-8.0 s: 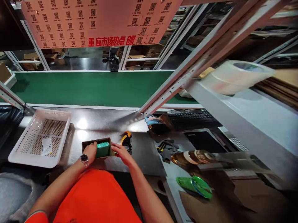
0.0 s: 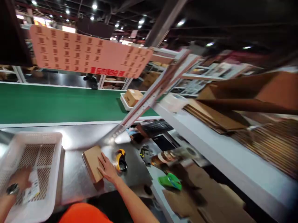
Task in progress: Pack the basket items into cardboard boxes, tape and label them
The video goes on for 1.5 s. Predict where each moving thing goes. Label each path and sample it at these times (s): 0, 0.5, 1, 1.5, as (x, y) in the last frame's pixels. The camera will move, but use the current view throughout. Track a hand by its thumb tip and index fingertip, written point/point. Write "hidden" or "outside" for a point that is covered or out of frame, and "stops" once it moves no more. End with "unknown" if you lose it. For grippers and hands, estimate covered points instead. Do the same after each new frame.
white shipping label: (32, 186) (53, 158) (105, 180) (118, 189)
left hand: (31, 181)/(34, 172) (54, 160)/(51, 159) (103, 186)/(99, 181) (130, 198)/(122, 196)
right hand: (98, 167)/(98, 156) (96, 164)/(97, 155) (106, 180)/(104, 179) (136, 206)/(126, 204)

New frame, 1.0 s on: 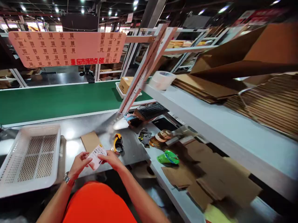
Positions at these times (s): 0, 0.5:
white shipping label: (97, 157) (108, 163)
left hand: (93, 160)/(92, 158) (117, 167)/(113, 168)
right hand: (96, 155)/(97, 157) (122, 172)/(116, 174)

